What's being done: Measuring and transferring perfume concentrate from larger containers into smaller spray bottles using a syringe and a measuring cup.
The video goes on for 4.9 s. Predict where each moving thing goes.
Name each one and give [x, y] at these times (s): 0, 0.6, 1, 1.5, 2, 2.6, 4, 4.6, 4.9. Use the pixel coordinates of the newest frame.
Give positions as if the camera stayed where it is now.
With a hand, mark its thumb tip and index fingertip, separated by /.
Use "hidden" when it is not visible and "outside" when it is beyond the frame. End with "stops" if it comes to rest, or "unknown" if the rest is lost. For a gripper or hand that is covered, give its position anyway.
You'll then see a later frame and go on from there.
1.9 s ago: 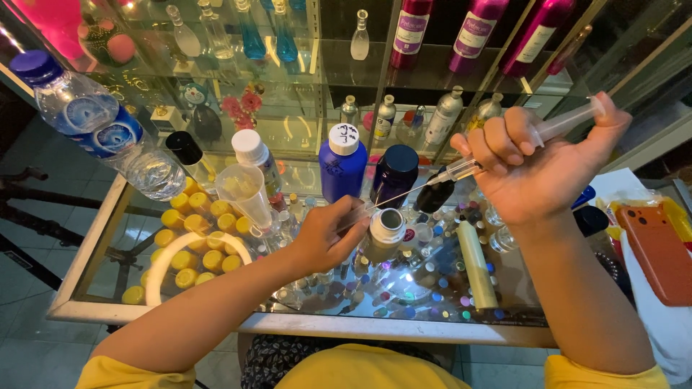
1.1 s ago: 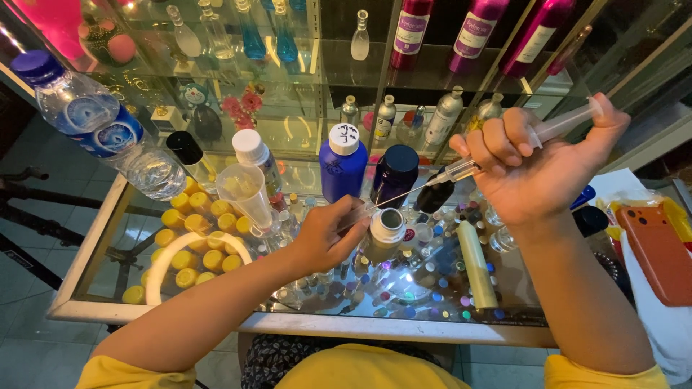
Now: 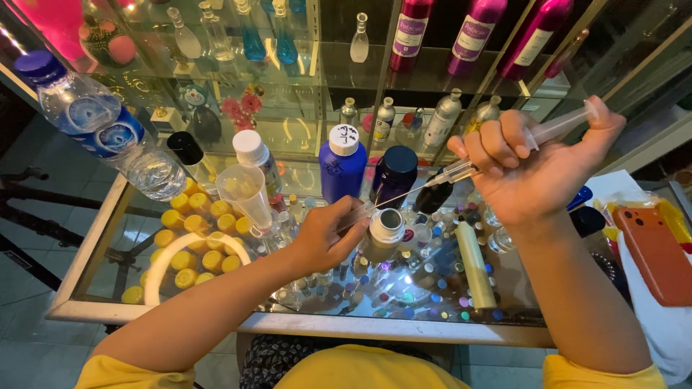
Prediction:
right hand: [593, 103]/[529, 157] [589, 108]/[528, 159] [591, 107]/[529, 159] [588, 105]/[525, 159] [589, 107]/[526, 158] [588, 107]/[527, 159] [578, 114]/[523, 160] [574, 114]/[523, 160] [570, 114]/[522, 160]

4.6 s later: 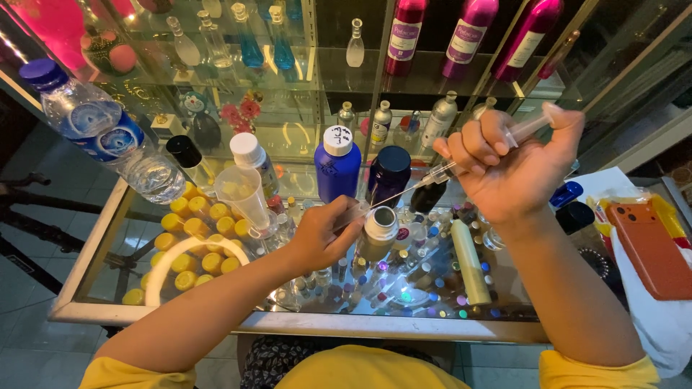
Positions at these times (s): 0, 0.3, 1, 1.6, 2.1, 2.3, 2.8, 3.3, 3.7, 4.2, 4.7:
clear plastic syringe with needle: [489, 146] [489, 145] [486, 146] [484, 147] [484, 148] [486, 148] [493, 146] [535, 172] [379, 283] [443, 272] [449, 204]
narrow plastic graduated cylinder: [348, 216] [348, 216] [348, 217] [348, 216] [348, 217] [348, 217] [347, 217] [329, 222] [324, 259] [426, 238] [424, 182]
left hand: [362, 224]/[356, 220] [361, 223]/[356, 220] [361, 222]/[355, 221] [362, 223]/[356, 221] [361, 223]/[355, 220] [362, 223]/[356, 221] [361, 224]/[355, 221] [341, 216]/[342, 232] [329, 260]/[329, 260] [247, 197]/[233, 172] [286, 195]/[237, 195]
right hand: [554, 109]/[508, 155] [550, 110]/[507, 155] [546, 110]/[506, 155] [538, 109]/[507, 154] [538, 112]/[508, 153] [537, 114]/[510, 153] [548, 110]/[521, 151] [520, 171]/[533, 208] [348, 293]/[352, 256] [406, 265]/[412, 255] [417, 210]/[441, 183]

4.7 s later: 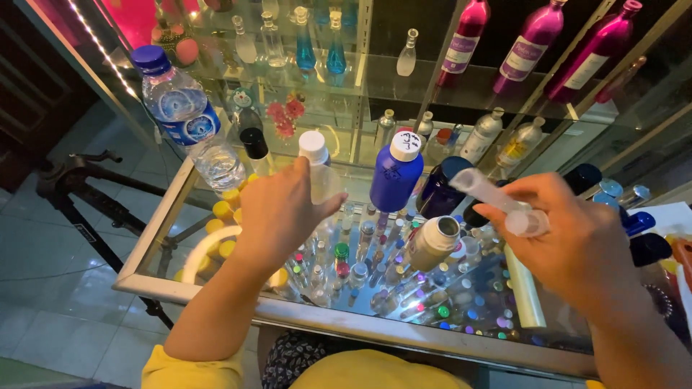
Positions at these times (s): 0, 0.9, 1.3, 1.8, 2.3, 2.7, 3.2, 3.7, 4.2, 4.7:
clear plastic syringe with needle: [521, 223] [489, 202] stops
narrow plastic graduated cylinder: [495, 198] [463, 190] stops
clear conical measuring cup: [319, 200] [392, 219] stops
left hand: [346, 196]/[300, 191] [404, 241]/[396, 192] stops
right hand: [484, 224]/[514, 201] [476, 198]/[483, 189] [474, 195]/[483, 188] [475, 195]/[485, 188] [476, 195]/[484, 188] [478, 193]/[484, 187] stops

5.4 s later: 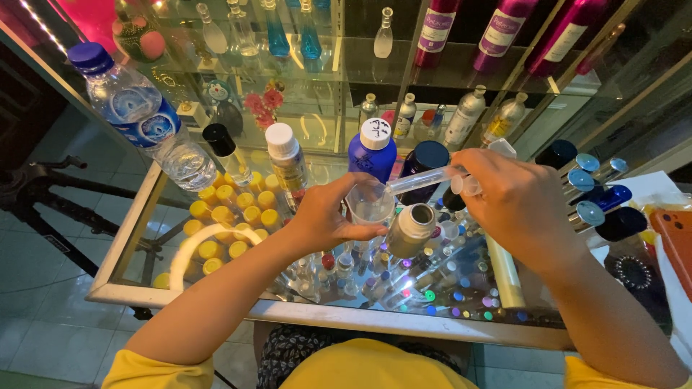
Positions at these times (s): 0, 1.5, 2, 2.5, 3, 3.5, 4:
clear plastic syringe with needle: [465, 186] [457, 191] [455, 191] [454, 193] [453, 193] [450, 197] [446, 198]
left hand: [382, 234]/[375, 186] [332, 189]/[340, 163] [333, 173]/[324, 157] [336, 172]/[317, 147] [330, 169]/[318, 142] [326, 183]/[318, 143] [308, 182]/[312, 144]
right hand: [456, 172]/[459, 168] [455, 169]/[448, 159] [451, 165]/[445, 160] [449, 164]/[444, 161] [452, 165]/[444, 162] [443, 162]/[441, 155] [440, 163]/[437, 156]

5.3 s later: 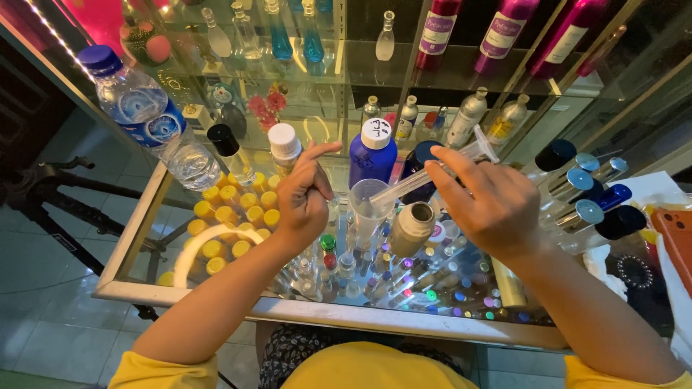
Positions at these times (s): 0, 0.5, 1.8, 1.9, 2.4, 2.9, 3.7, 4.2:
clear plastic syringe with needle: hidden hidden hidden hidden [463, 215] [454, 322] [440, 332] [440, 368]
narrow plastic graduated cylinder: [428, 174] [425, 174] [429, 171] [428, 171] [436, 181] [349, 300] [236, 203] [234, 206]
left hand: [315, 172]/[329, 204] [316, 173]/[329, 203] [337, 190]/[347, 176] [338, 190]/[347, 176] [342, 211]/[338, 171] [348, 319]/[345, 294] [243, 197]/[225, 208] [196, 214]/[169, 195]
right hand: [446, 168]/[427, 159] [449, 169]/[424, 159] [446, 169]/[426, 160] [444, 168]/[427, 161] [438, 175]/[451, 167] [397, 309]/[425, 275] outside [413, 375]/[407, 356]

